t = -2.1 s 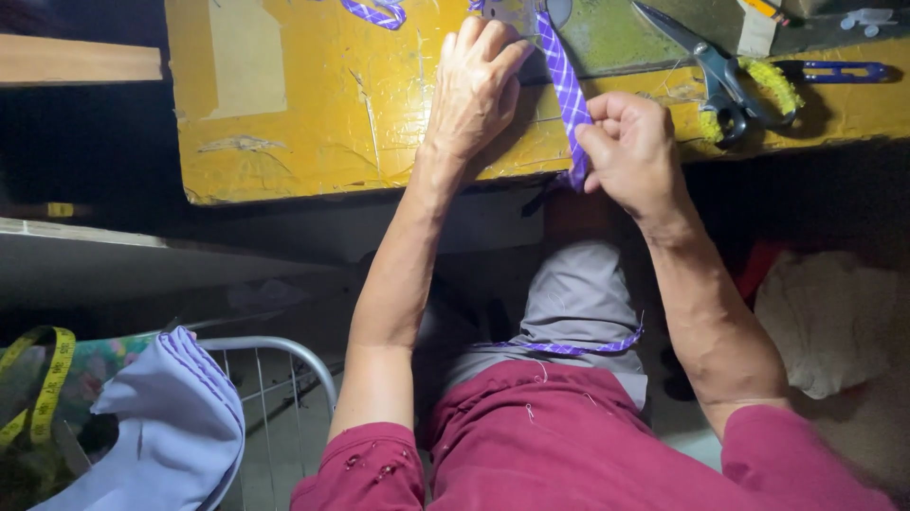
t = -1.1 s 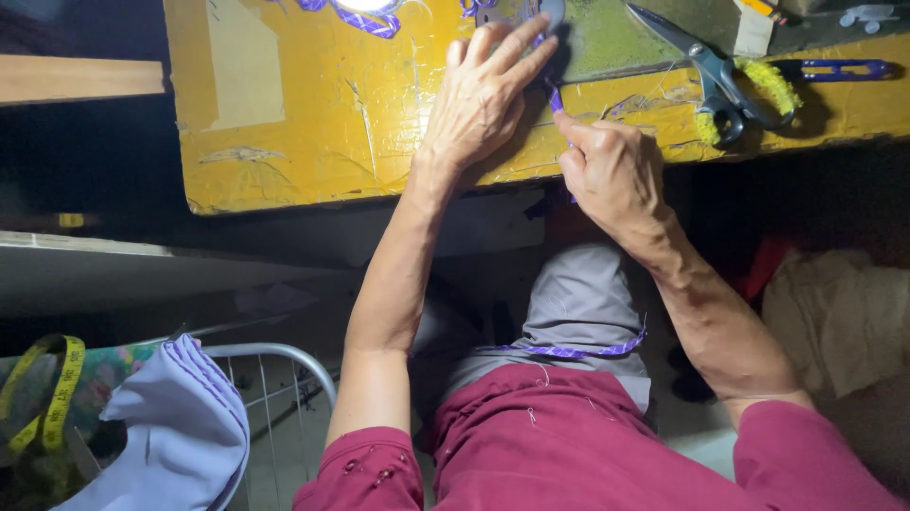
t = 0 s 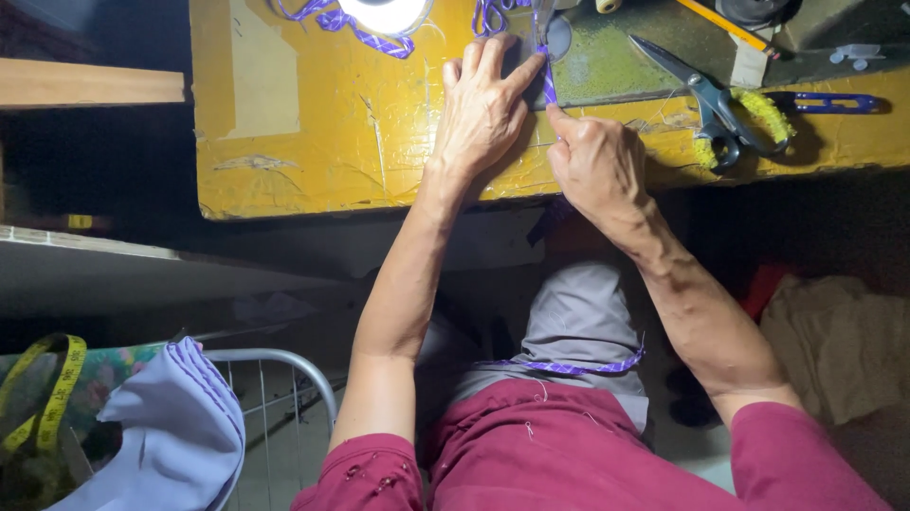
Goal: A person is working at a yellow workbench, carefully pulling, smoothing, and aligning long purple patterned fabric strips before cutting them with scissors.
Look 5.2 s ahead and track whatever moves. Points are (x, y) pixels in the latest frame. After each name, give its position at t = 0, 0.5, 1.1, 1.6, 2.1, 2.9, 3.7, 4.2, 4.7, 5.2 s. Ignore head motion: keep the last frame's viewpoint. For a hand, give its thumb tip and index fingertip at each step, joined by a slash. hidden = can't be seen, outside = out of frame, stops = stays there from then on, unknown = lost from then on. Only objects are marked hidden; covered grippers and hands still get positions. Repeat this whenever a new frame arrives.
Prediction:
purple plaid fabric strip: (549, 88) (559, 111) (565, 123) (550, 115) (549, 101) (552, 98) (580, 145) (574, 137) (566, 128) (553, 116)
left hand: (515, 95)/(539, 53) (501, 87)/(516, 61) (515, 113)/(552, 87) (517, 109)/(550, 79) (513, 99)/(545, 64) (501, 89)/(515, 48) (515, 105)/(540, 84) (519, 109)/(545, 88) (528, 109)/(557, 83) (526, 104)/(553, 73)
right hand: (566, 146)/(553, 104) (573, 146)/(569, 122) (590, 169)/(570, 128) (567, 176)/(552, 136) (564, 159)/(549, 118) (564, 112)/(545, 81) (595, 193)/(589, 144) (605, 188)/(582, 146) (591, 190)/(572, 141) (580, 178)/(559, 142)

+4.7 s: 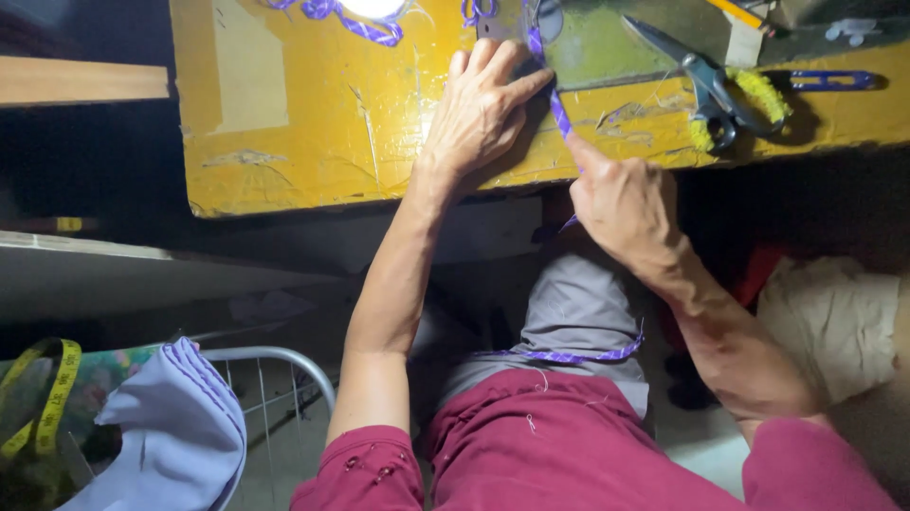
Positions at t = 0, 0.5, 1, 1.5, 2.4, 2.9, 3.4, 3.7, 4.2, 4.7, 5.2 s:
purple plaid fabric strip: (560, 114) (547, 102) (542, 90) (538, 72) (581, 146) (575, 135) (558, 115) (550, 115) (547, 98) (538, 78) (549, 81)
left hand: (522, 96)/(550, 68) (520, 90)/(546, 57) (511, 88)/(540, 51) (511, 81)/(534, 46) (501, 85)/(532, 62) (502, 97)/(540, 70) (532, 95)/(545, 61) (507, 89)/(538, 56) (501, 81)/(540, 47) (502, 69)/(531, 41) (485, 69)/(509, 38)
right hand: (587, 177)/(567, 127) (576, 165)/(554, 128) (564, 142)/(553, 127) (556, 116)/(540, 80) (588, 180)/(575, 158) (610, 180)/(582, 133) (589, 190)/(564, 137) (579, 180)/(556, 133) (571, 153)/(551, 118) (555, 124)/(545, 115) (583, 102)/(574, 115)

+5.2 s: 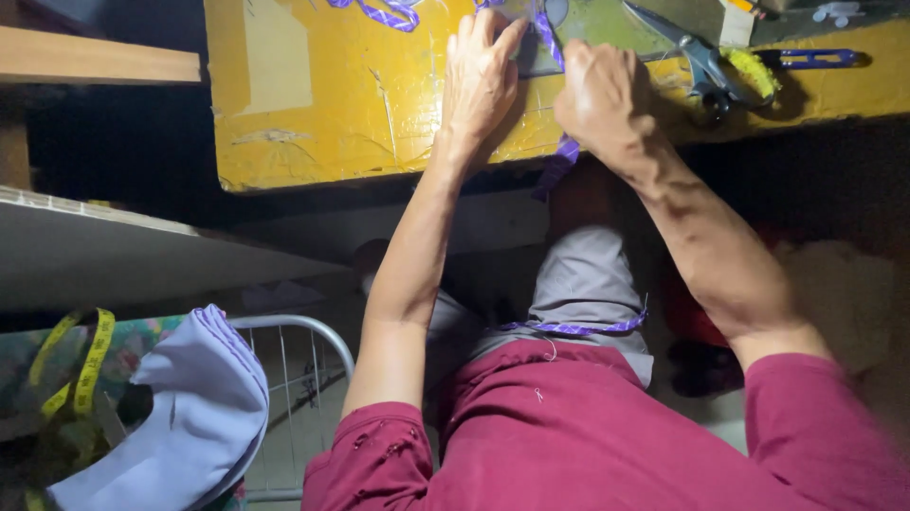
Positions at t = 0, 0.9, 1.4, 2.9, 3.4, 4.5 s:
purple plaid fabric strip: (556, 57) (579, 104) (576, 96) (547, 49) (544, 34) (580, 93)
left hand: (498, 46)/(520, 17) (518, 70)/(543, 45) (530, 71)/(559, 42) (516, 59)/(540, 24) (506, 43)/(520, 15) (517, 73)/(554, 34)
right hand: (588, 77)/(579, 89) (605, 135)/(581, 96) (602, 131)/(579, 100) (558, 102)/(549, 67) (558, 73)/(545, 38) (613, 136)/(588, 92)

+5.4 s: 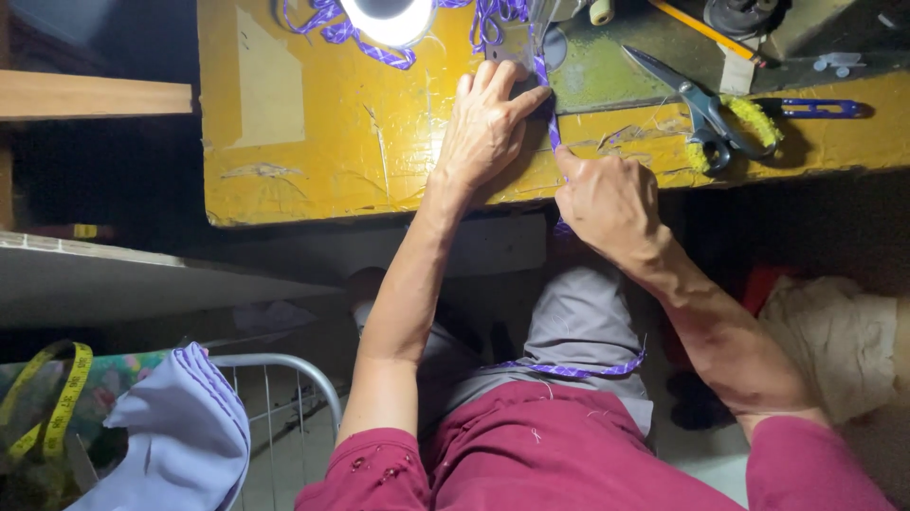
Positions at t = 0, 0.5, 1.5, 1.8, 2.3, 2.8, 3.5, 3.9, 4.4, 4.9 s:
purple plaid fabric strip: (553, 128) (547, 110) (572, 117) (581, 117) (581, 144) (579, 150) (579, 159) (575, 149) (566, 143) (559, 118)
left hand: (515, 110)/(545, 88) (511, 100)/(541, 74) (506, 105)/(524, 69) (507, 104)/(516, 66) (546, 210)/(549, 180) (526, 209)/(541, 195) (538, 136)/(571, 99) (531, 134)/(563, 100) (526, 119)/(557, 91) (521, 98)/(553, 66)
right hand: (572, 184)/(560, 151) (561, 160)/(557, 147) (600, 153)/(601, 158) (589, 148)/(584, 139) (592, 170)/(588, 163) (604, 193)/(591, 160) (607, 207)/(584, 172) (606, 206)/(583, 173) (591, 194)/(572, 165) (585, 171)/(566, 146)

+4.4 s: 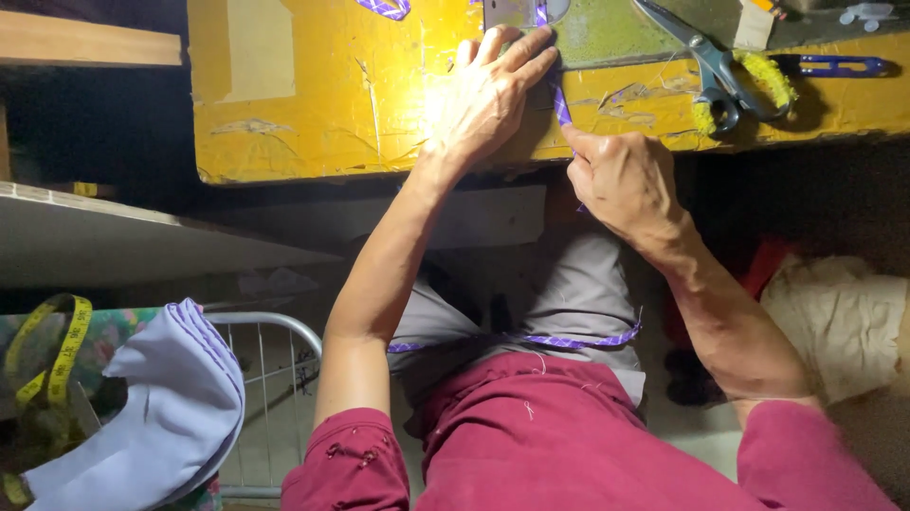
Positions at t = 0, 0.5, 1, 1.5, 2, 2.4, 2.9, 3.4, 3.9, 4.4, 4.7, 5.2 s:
purple plaid fabric strip: (560, 102) (554, 76) (546, 59) (581, 83) (589, 107) (585, 123) (580, 100) (559, 85) (554, 71) (547, 52) (546, 34) (554, 65)
left hand: (520, 77)/(553, 46) (515, 53)/(549, 18) (507, 43)/(542, 13) (500, 70)/(522, 45) (516, 89)/(548, 67) (516, 101)/(552, 66) (520, 102)/(551, 65) (524, 76)/(554, 49) (516, 56)/(552, 40) (509, 50)/(544, 21) (497, 46)/(527, 17) (484, 53)/(511, 25)
right hand: (583, 157)/(565, 127) (577, 133)/(560, 106) (562, 109)/(548, 89) (611, 121)/(609, 130) (611, 141)/(592, 98) (607, 149)/(584, 97) (612, 149)/(588, 103) (577, 156)/(570, 108) (570, 144)/(562, 100) (563, 118)/(555, 68) (560, 99)/(552, 50) (563, 94)/(576, 120)

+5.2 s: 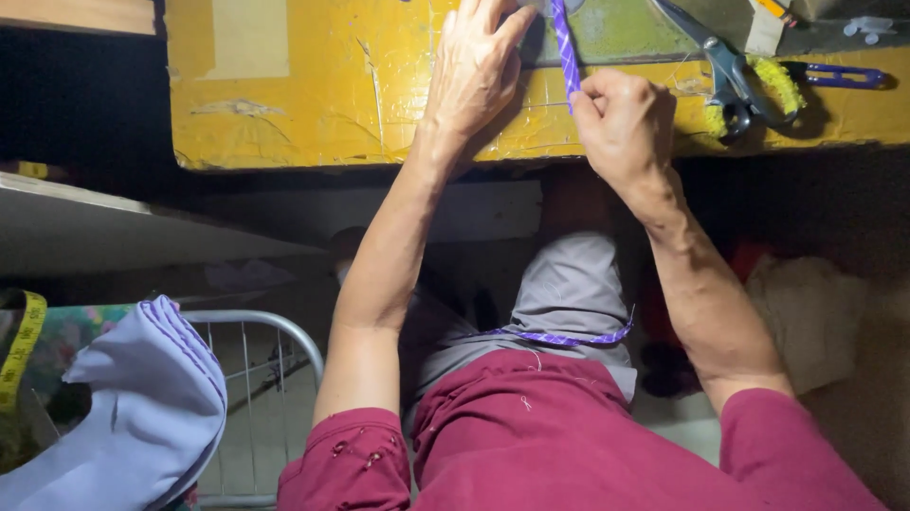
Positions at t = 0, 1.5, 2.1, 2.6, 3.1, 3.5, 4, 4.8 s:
purple plaid fabric strip: (569, 60) (564, 60) (560, 29) (561, 26) (561, 28) (560, 26) (559, 18) (554, 4)
left hand: (496, 44)/(528, 15) (541, 62)/(564, 27) (518, 51)/(547, 14) (521, 53)/(555, 39) (519, 55)/(554, 48) (525, 61)/(561, 33) (513, 56)/(550, 13) (497, 40)/(520, 1)
right hand: (576, 90)/(589, 118) (577, 122)/(569, 91) (565, 86)/(568, 75) (572, 60)/(565, 38) (569, 68)/(562, 46) (583, 88)/(563, 45) (580, 52)/(557, 39) (578, 16)/outside

